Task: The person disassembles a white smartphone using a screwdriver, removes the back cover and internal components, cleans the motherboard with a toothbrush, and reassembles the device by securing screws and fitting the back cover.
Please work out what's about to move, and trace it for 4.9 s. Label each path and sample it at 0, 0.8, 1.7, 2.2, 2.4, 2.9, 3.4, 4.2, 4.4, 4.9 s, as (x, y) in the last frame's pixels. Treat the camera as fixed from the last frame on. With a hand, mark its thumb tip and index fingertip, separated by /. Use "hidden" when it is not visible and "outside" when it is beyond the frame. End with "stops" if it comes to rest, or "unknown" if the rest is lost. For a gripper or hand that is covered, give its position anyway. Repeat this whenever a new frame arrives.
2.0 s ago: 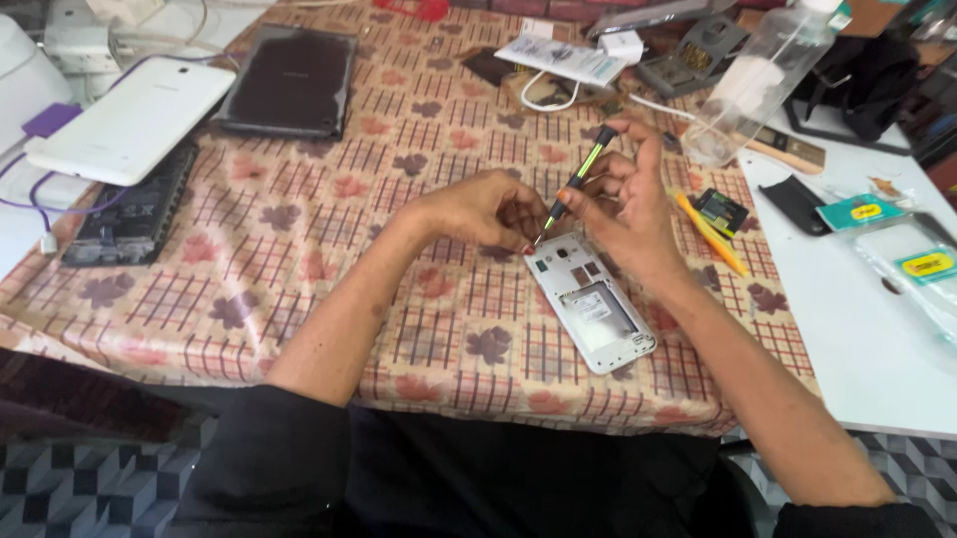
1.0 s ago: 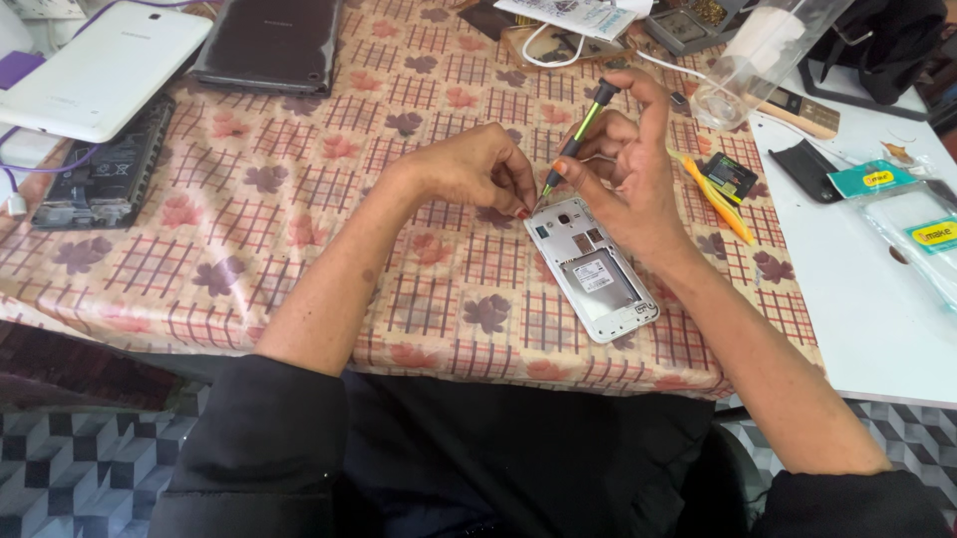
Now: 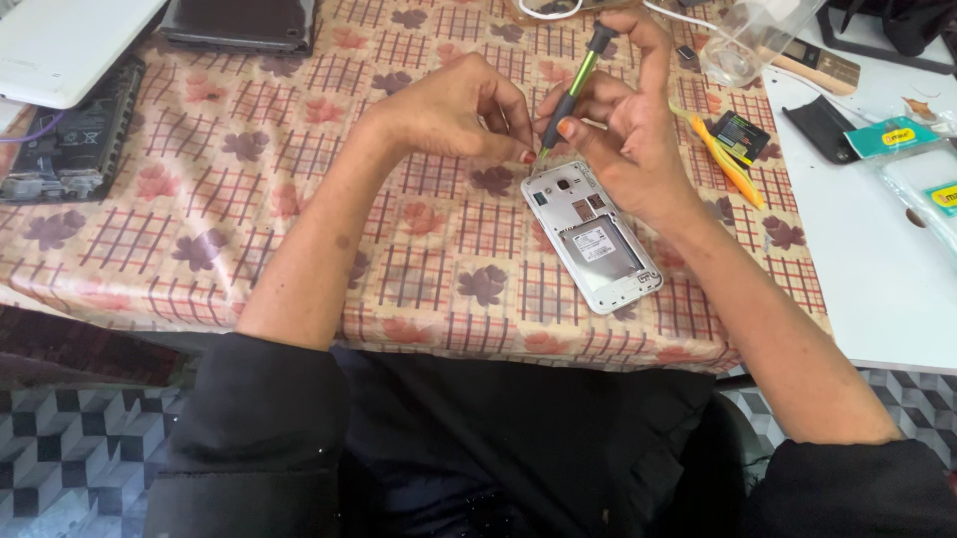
green and black screwdriver: (571, 93) (570, 88) (580, 65) (564, 98) (572, 92) (551, 92) (547, 109) (565, 104) (553, 103) (656, 31)
left hand: (518, 160)/(522, 151) (512, 178)/(517, 169) (525, 177)/(520, 165) (502, 192)/(513, 180) (511, 184)/(528, 174) (495, 181)/(505, 165) (500, 172)/(509, 169) (503, 174)/(515, 170) (504, 173)/(514, 169) (537, 199)/(536, 159)
right hand: (557, 127)/(613, 28) (566, 112)/(611, 30) (562, 82)/outside (538, 116)/(599, 31) (562, 123)/(608, 36) (540, 106)/(594, 21) (534, 132)/(579, 66) (538, 121)/(599, 49) (543, 125)/(593, 42) (639, 45)/outside

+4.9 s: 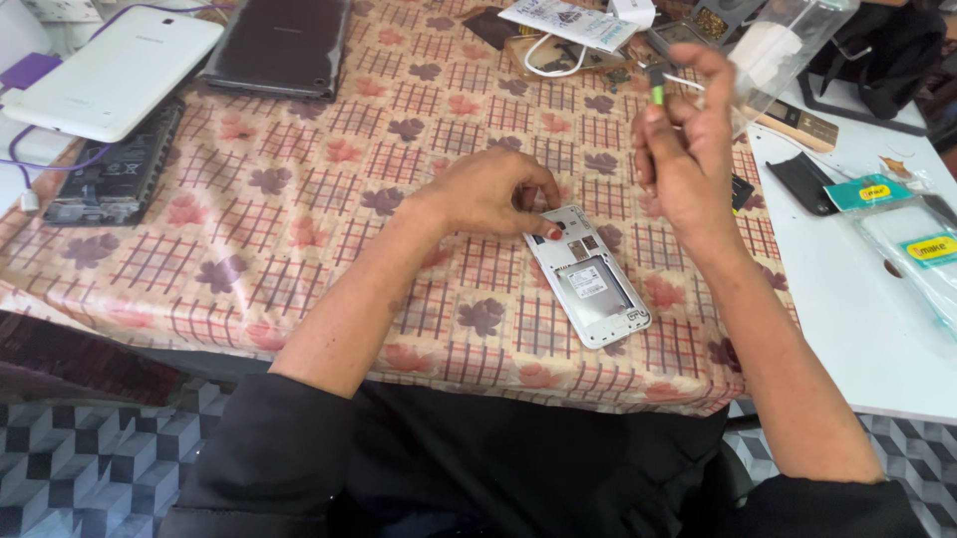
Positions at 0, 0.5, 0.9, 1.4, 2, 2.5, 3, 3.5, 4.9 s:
green and black screwdriver: (658, 102) (588, 191) (579, 204) (632, 213) (590, 190) (615, 182) (661, 157) (672, 138) (621, 145)
left hand: (550, 240)/(548, 205) (541, 230)/(546, 205) (550, 259)/(565, 233) (591, 260)/(602, 231) (565, 226)/(569, 211) (579, 240)/(582, 217) (574, 221)/(575, 212) (561, 213)/(566, 208) (563, 216)/(568, 209)
right hand: (643, 112)/(665, 62) (584, 201)/(581, 180) (592, 228)/(592, 199) (630, 236)/(625, 193) (603, 222)/(598, 173) (634, 210)/(610, 138) (644, 187)/(696, 99) (640, 161)/(718, 103) (610, 159)/(655, 102)

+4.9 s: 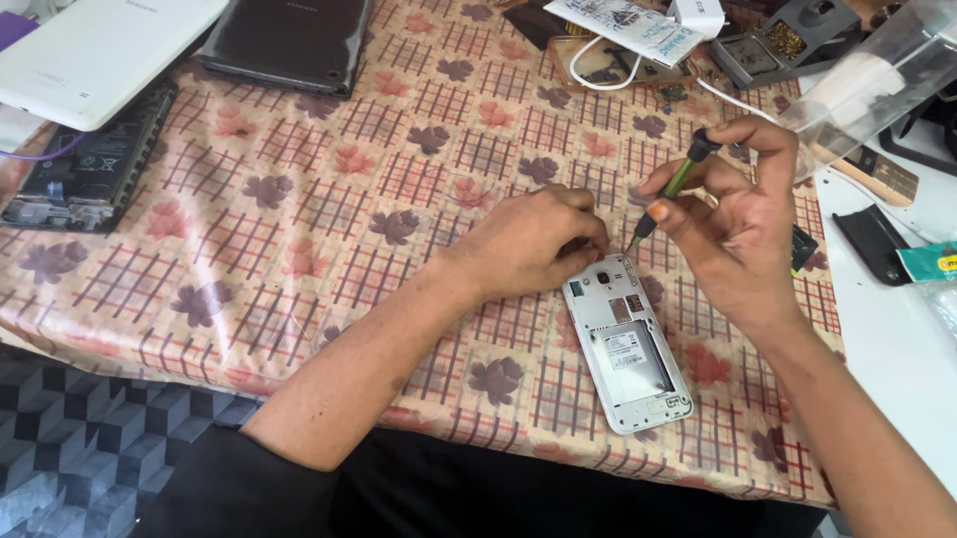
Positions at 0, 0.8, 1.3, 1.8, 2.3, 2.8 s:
right hand: (652, 204)/(718, 147) (651, 209)/(719, 147) (652, 216)/(720, 141) (669, 191)/(732, 129) (662, 196)/(729, 141) (672, 202)/(725, 142)

